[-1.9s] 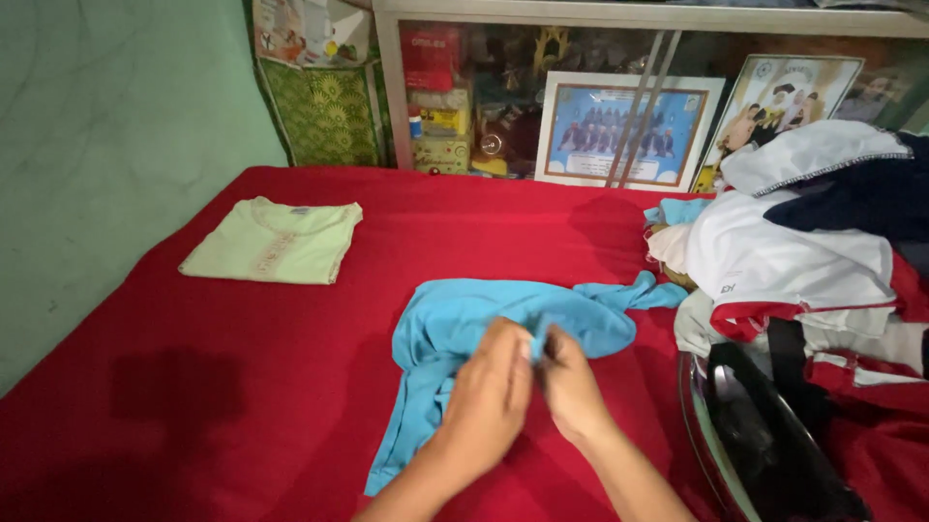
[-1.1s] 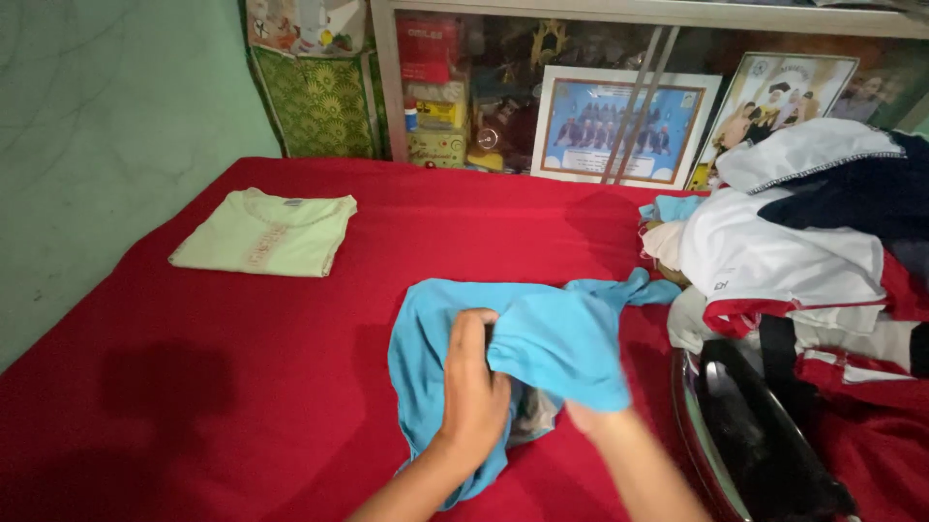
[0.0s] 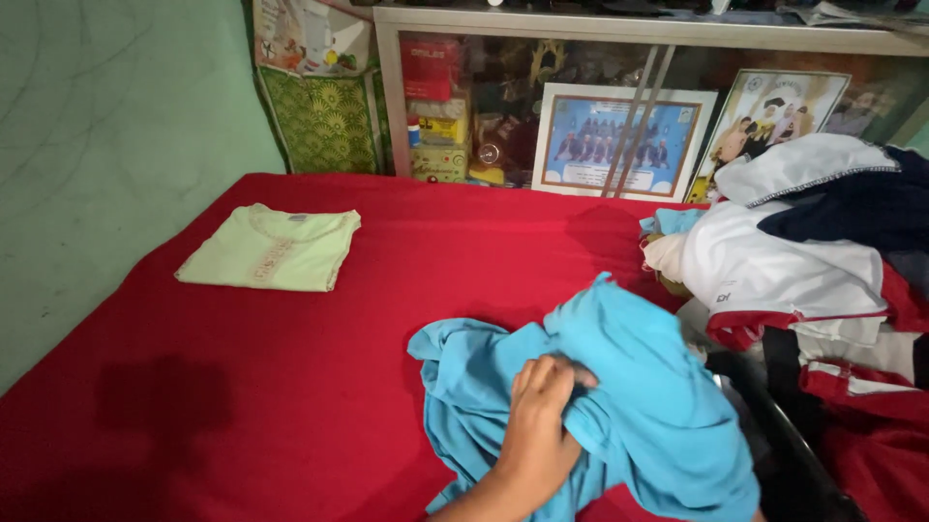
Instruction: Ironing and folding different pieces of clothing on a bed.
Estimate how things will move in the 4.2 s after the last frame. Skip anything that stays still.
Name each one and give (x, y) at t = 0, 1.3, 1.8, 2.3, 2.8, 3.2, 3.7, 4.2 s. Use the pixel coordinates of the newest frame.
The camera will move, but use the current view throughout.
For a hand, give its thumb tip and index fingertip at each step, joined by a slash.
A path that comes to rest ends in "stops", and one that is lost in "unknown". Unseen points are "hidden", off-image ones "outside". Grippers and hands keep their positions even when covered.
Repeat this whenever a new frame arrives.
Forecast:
blue printed T-shirt: (595, 399) (578, 383) (562, 395) (510, 356) (499, 403) (517, 343) (552, 399) (570, 373)
left hand: (588, 414)/(585, 381) (616, 442)/(587, 379) (593, 448)/(607, 414) (384, 302)/(385, 295) (506, 369)/(470, 295) (416, 309)/(415, 292) (593, 487)/(635, 450) (558, 443)/(584, 399)
right hand: (648, 412)/(628, 399) (556, 362)/(537, 345) (526, 362)/(507, 341) (715, 274)/(722, 264) (507, 370)/(505, 347) (666, 274)/(677, 258) (483, 434)/(482, 414) (468, 442)/(464, 424)

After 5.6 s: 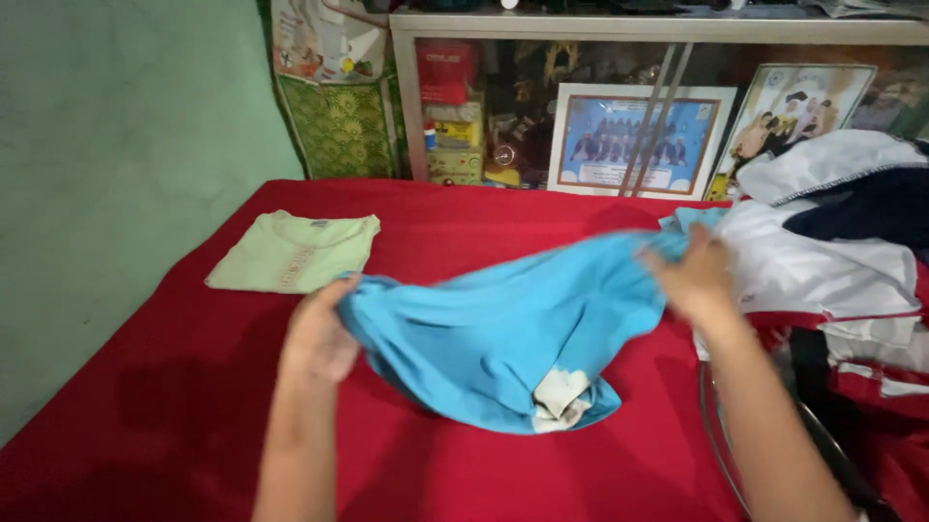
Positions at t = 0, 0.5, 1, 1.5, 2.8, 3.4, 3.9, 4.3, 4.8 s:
blue printed T-shirt: (508, 334) (522, 352) (527, 349) (562, 364) (499, 331) (513, 365) (497, 322) (484, 326) (482, 305)
left hand: (350, 277)/(362, 282) (477, 303)/(460, 267) (532, 366)/(555, 345) (538, 329)/(552, 311) (436, 286)/(446, 279) (542, 450)/(524, 336) (417, 273)/(405, 228) (315, 234)/(320, 226) (314, 236)/(326, 238)
right hand: (643, 252)/(690, 234) (519, 327)/(513, 322) (572, 275)/(542, 264) (568, 335)/(556, 276) (589, 357)/(605, 336) (568, 357)/(577, 281) (599, 356)/(605, 295) (633, 302)/(624, 292) (684, 248)/(668, 237)

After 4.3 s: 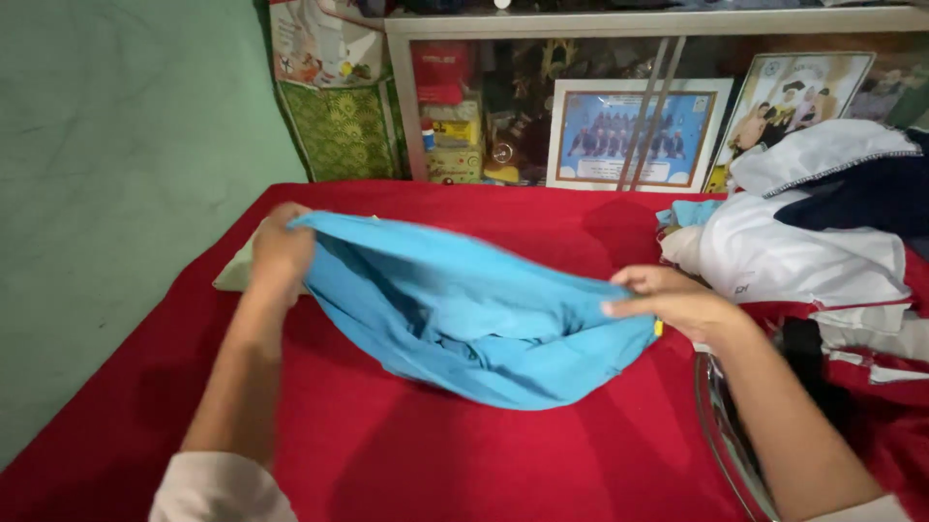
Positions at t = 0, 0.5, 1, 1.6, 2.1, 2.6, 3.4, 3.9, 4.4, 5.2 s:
blue printed T-shirt: (479, 316) (474, 296) (469, 222) (457, 228) (221, 120) (472, 366) (502, 376) (501, 380) (508, 389) (502, 370)
black and chrome clothes iron: (755, 435) (755, 435) (755, 435) (755, 435) (755, 435) (755, 435) (844, 480) outside (919, 457) (874, 396)
left hand: (314, 230)/(319, 222) (308, 231)/(320, 233) (174, 121)/(180, 121) (53, 104)/(84, 107) unknown
right hand: (625, 291)/(618, 281) (676, 237)/(660, 226) (708, 148)/(688, 158) (687, 18)/(662, 35) outside (704, 221)/(699, 212) (805, 392)/(803, 345) (912, 407)/(896, 351) (892, 386)/(889, 338) (639, 294)/(674, 294)

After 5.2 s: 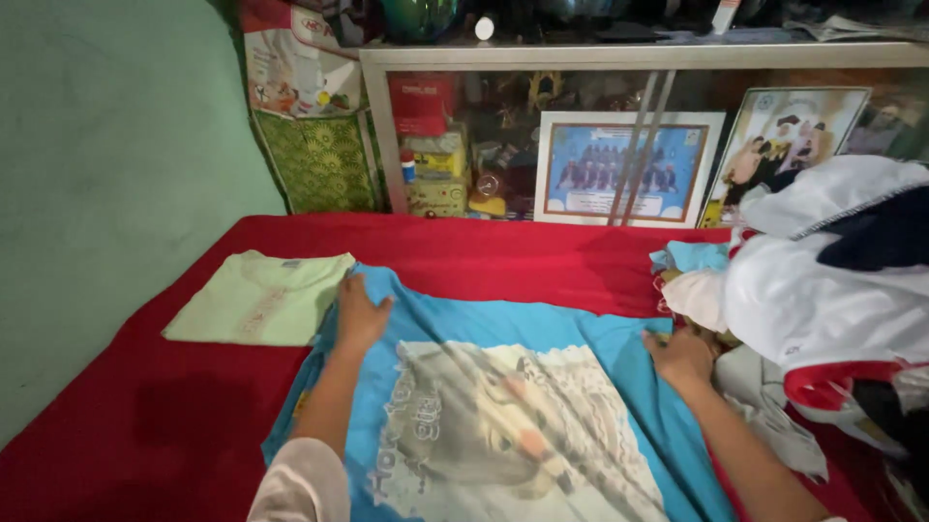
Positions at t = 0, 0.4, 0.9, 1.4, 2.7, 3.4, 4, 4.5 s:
blue printed T-shirt: (501, 421) (508, 424) (512, 409) (513, 411) (506, 405) (509, 401) (504, 410) (514, 409)
left hand: (391, 297)/(359, 271) (370, 280)/(358, 271) (362, 263)/(352, 257) (364, 264)/(352, 261) (388, 295)/(369, 260) outside/(306, 478) outside/(311, 500) outside/(274, 511)
right hand: (642, 334)/(679, 334) (669, 307)/(687, 291) (675, 276)/(691, 292) (672, 295)/(684, 294) (658, 308)/(670, 288) outside outside outside

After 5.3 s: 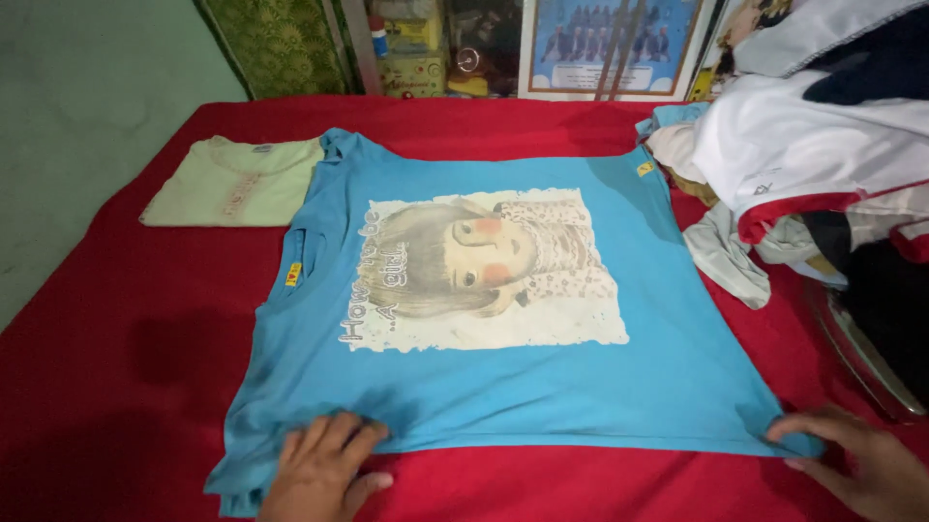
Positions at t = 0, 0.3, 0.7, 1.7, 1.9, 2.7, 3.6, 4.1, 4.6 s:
black and chrome clothes iron: (878, 341) (878, 341) (878, 341) (878, 341) (878, 341) (878, 341) (878, 341) (878, 341) (867, 318)
left hand: (375, 469)/(370, 424) (345, 492)/(353, 481) (257, 348)/(215, 330) (397, 306)/(373, 266) (387, 305)/(370, 268) (403, 201)/(374, 181) (445, 304)/(426, 262) (410, 339)/(388, 292) (505, 328)/(491, 276)
right hand: (792, 465)/(775, 432) (825, 482)/(790, 451) (693, 299)/(711, 286) (592, 281)/(596, 243) (632, 242)/(638, 213) (580, 179)/(600, 151) (604, 379)/(614, 306) (696, 454)/(699, 368) (875, 281)/(927, 269)

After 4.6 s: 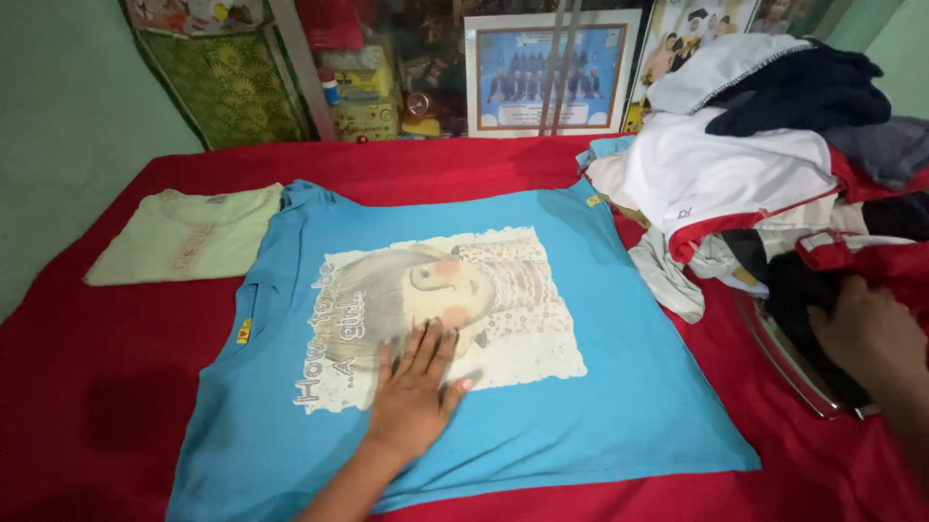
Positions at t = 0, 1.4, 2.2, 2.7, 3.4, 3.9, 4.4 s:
black and chrome clothes iron: (813, 341) (635, 316) (624, 304) (661, 385) (581, 410) (498, 434) (411, 415)
left hand: (466, 380)/(449, 328) (471, 376)/(450, 332) (468, 373)/(449, 330) (468, 374)/(449, 330) (397, 385)/(377, 343) (365, 392)/(346, 353) (294, 404)/(265, 372)
right hand: (813, 306)/(857, 293) (615, 273)/(635, 260) (606, 261)/(630, 250) (641, 340)/(655, 317) (583, 400)/(558, 356) (502, 427)/(475, 385) (410, 405)/(390, 368)

